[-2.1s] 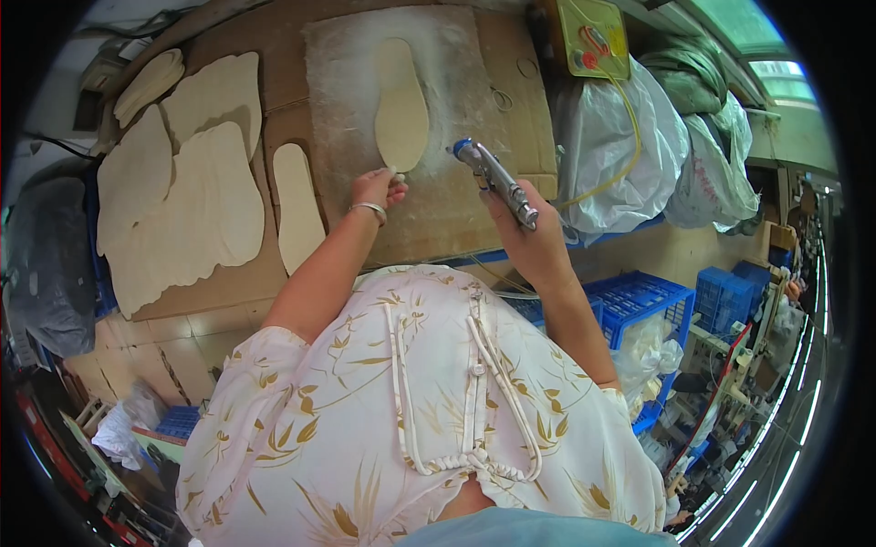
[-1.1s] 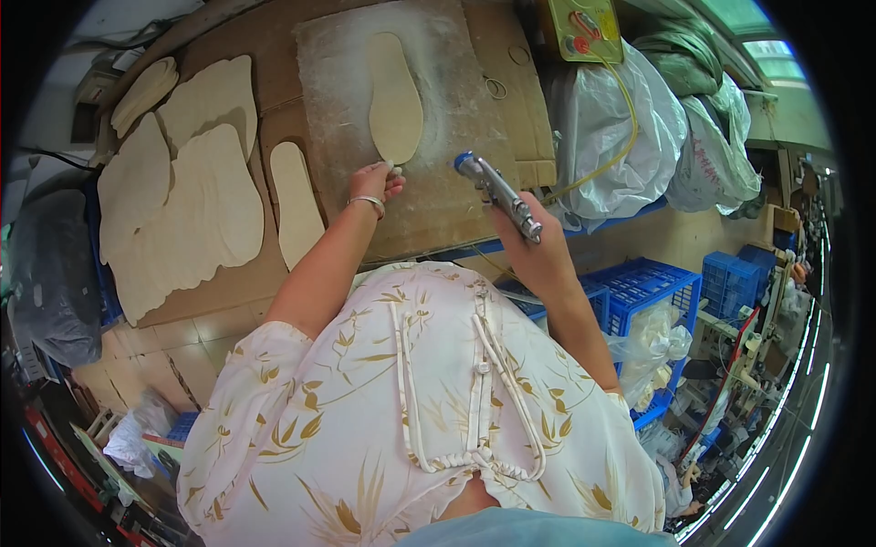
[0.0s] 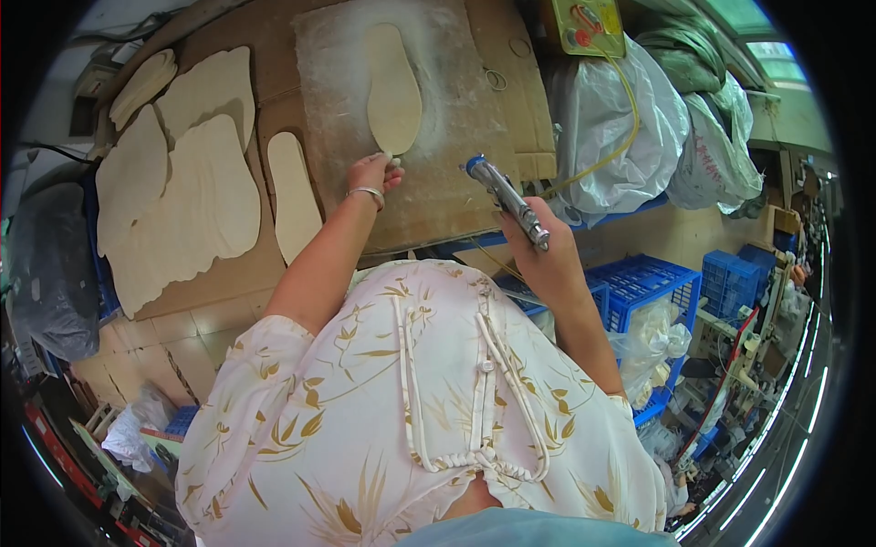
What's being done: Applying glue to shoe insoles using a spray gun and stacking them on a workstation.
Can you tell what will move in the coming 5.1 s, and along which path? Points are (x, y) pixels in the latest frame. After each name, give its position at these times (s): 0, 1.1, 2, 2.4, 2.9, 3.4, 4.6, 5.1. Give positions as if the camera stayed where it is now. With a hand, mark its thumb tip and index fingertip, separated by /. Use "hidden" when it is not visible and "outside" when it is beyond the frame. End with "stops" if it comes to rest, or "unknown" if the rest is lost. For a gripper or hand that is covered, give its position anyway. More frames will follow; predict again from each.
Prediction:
silver spray gun with blue nozzle: (508, 200) (508, 214) (510, 183) (525, 145) (524, 161) (486, 167) (491, 174) (525, 190)
cream shoe insole: (393, 90) (391, 90) (393, 91) (383, 88) (256, 35) (147, 127) (156, 133) (156, 133)
cream shoe insole: (293, 194) (293, 194) (293, 194) (293, 194) (293, 194) (293, 194) (301, 193) (341, 63)
left hand: (388, 154)/(390, 157) (384, 166)/(387, 158) (389, 158)/(392, 159) (381, 148)/(380, 146) (224, 69)/(227, 63) (144, 158)/(146, 155) (302, 240)/(281, 233) (309, 90)/(298, 81)
right hand: (502, 226)/(512, 217) (506, 239)/(518, 232) (509, 207)/(519, 201) (522, 171)/(521, 163) (523, 180)/(518, 182) (483, 185)/(485, 190) (491, 191)/(490, 195) (523, 209)/(522, 206)

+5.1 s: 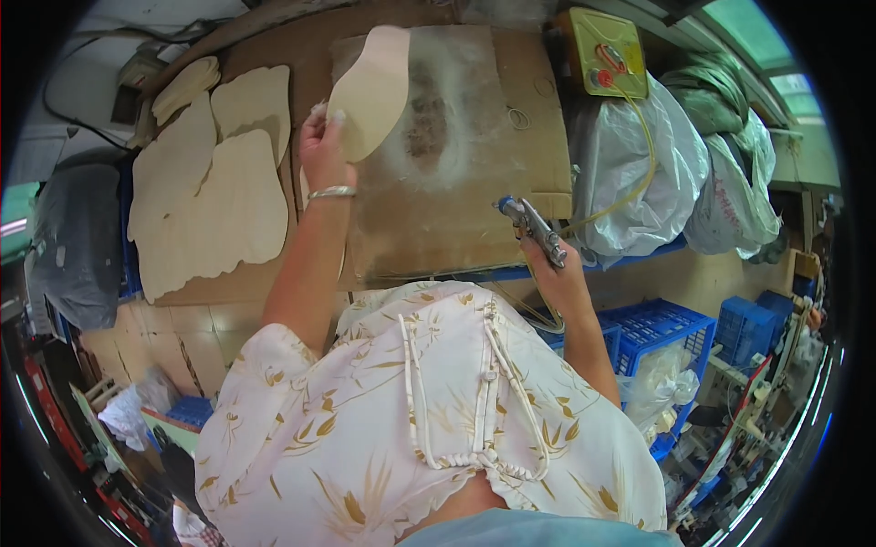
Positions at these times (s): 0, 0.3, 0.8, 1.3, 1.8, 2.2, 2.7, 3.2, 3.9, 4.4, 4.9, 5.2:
silver spray gun with blue nozzle: (532, 228) (540, 235) (508, 145) (517, 128) (511, 153) (512, 164) (508, 162) (519, 162) (488, 160) (482, 151) (483, 169) (473, 180)
cream shoe insole: (370, 96) (421, 107) stops
left hand: (338, 118)/(329, 109) (410, 149)/(409, 148) (420, 163)/(420, 166) (420, 163)/(422, 168) stops
right hand: (529, 247)/(529, 244) (535, 252)/(536, 250) (495, 164)/(509, 170) (504, 142)/(516, 156) (501, 170)/(512, 176) (503, 184)/(513, 189) (502, 180)/(511, 186) (506, 176)/(517, 186) (481, 173)/(494, 178) (474, 165)/(484, 168) (471, 186)/(482, 188) (464, 197)/(477, 197)

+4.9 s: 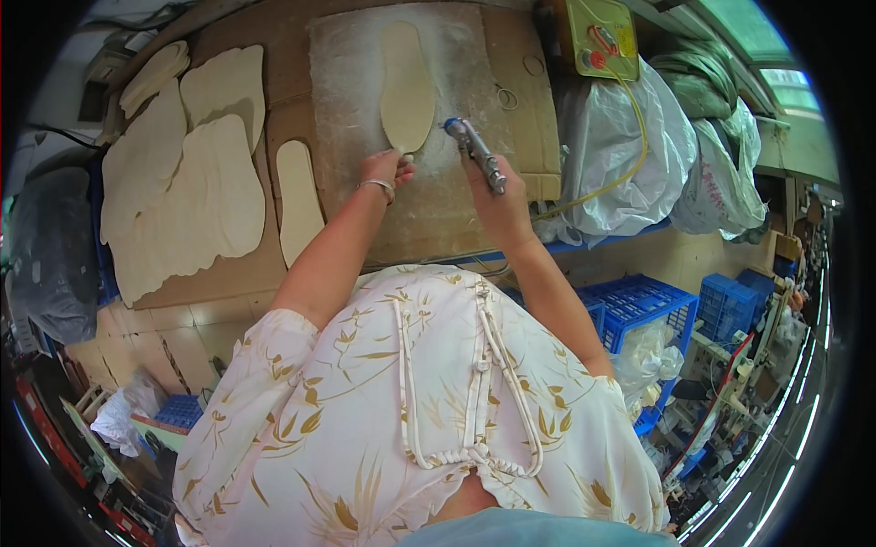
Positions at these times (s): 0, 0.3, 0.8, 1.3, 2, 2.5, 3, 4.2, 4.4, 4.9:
silver spray gun with blue nozzle: (476, 152) (466, 163) (467, 180) (477, 190) (495, 158) (491, 118) (481, 118) (484, 175) stops
cream shoe insole: (407, 89) (406, 89) (407, 89) (407, 89) (406, 89) (406, 88) (407, 88) (160, 79) (171, 128) (170, 127)
left hand: (400, 149)/(403, 153) (400, 150)/(403, 153) (401, 150)/(402, 154) (400, 151)/(403, 152) (400, 151)/(403, 153) (401, 154)/(405, 152) (401, 151)/(404, 154) (151, 125)/(154, 118) (174, 172)/(177, 168) (242, 209)/(238, 209)
right hand: (464, 170)/(475, 171) (457, 181)/(470, 180) (465, 195)/(476, 195) (472, 207)/(482, 205) (484, 175)/(496, 180) (482, 133)/(493, 143) (470, 136)/(484, 143) (480, 189)/(481, 191) (475, 191)/(477, 198) (478, 187)/(478, 189)

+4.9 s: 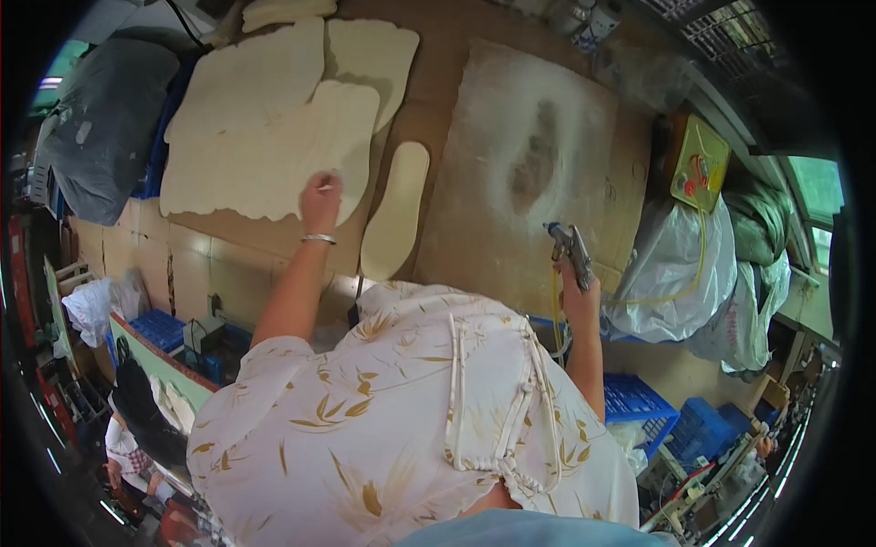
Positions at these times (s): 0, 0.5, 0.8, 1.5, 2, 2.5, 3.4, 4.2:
silver spray gun with blue nozzle: (571, 252) (564, 258) (571, 264) (601, 283) (608, 220) (610, 233) (610, 242) (603, 271)
cream shoe insole: (396, 211) (401, 213) (417, 199) (537, 154) stops
left hand: (339, 179)/(331, 176) (383, 239)/(364, 219) (392, 204)/(388, 194) (504, 188)/(501, 187) (503, 200)/(499, 200) stops
right hand: (565, 264)/(562, 264) (559, 274)/(556, 277) (564, 277)/(563, 281) (590, 295)/(587, 295) (599, 231)/(601, 240) (601, 242)/(602, 251) (596, 253)/(600, 261) (590, 284)/(596, 286)

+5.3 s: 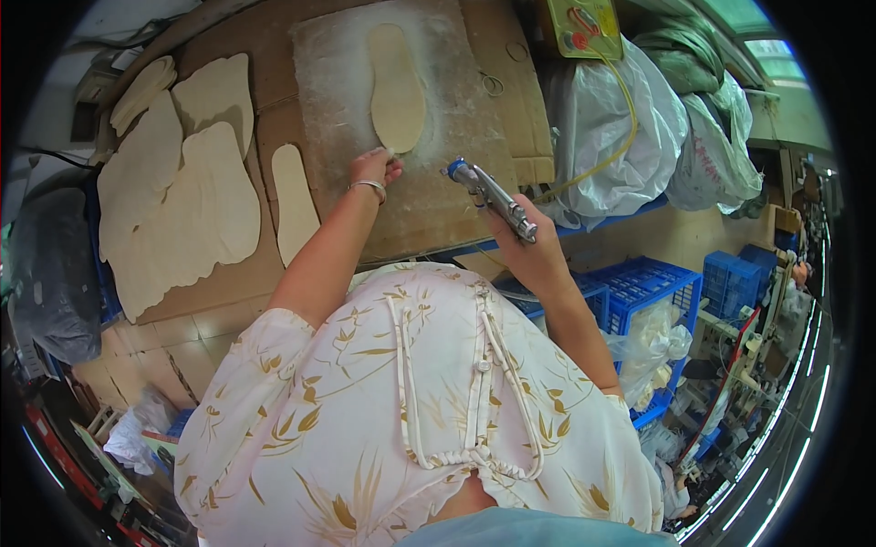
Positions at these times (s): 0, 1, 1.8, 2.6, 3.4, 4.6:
silver spray gun with blue nozzle: (493, 197) (510, 211) (503, 207) (494, 159) (500, 155) (482, 176)
right hand: (490, 217)/(498, 214) (503, 231)/(513, 229) (500, 227)/(511, 221) (485, 184)/(496, 181) (493, 175)/(501, 169) (477, 188)/(484, 194)

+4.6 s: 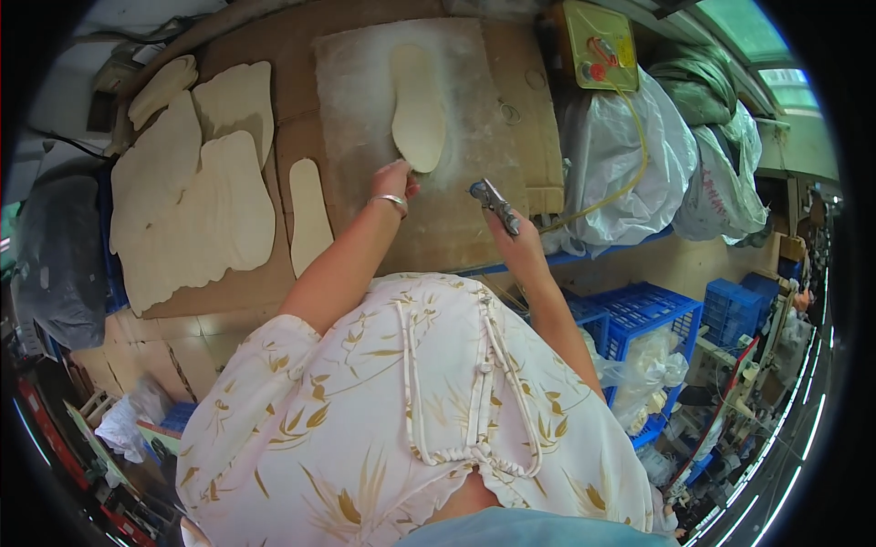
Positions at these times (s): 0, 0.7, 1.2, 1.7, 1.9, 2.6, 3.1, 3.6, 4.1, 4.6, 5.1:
silver spray gun with blue nozzle: (495, 206) (491, 196) (495, 199) (495, 195) (494, 195) (514, 220) (528, 236) (496, 169) (500, 161) (498, 172) (501, 158)
cream shoe insole: (418, 109) (208, 43) (188, 135) stops
cream shoe insole: (309, 217) (309, 217) (309, 217) (309, 217) (317, 227) (379, 78) (414, 122) stops
left hand: (409, 165)/(410, 165) (183, 78)/(183, 71) (187, 182)/(191, 179) (321, 270)/(292, 266) (322, 268)/(303, 267) (354, 114)/(341, 113) (390, 149)/(385, 149) (406, 185)/(407, 188) stops
right hand: (490, 218)/(496, 223) (486, 205)/(492, 212) (491, 207)/(497, 215) (490, 205)/(497, 212) (491, 205)/(497, 212) (510, 232)/(511, 229) (523, 247)/(523, 244) (488, 192)/(493, 184) (491, 178)/(501, 181) (491, 190)/(501, 192) (492, 175)/(504, 182)

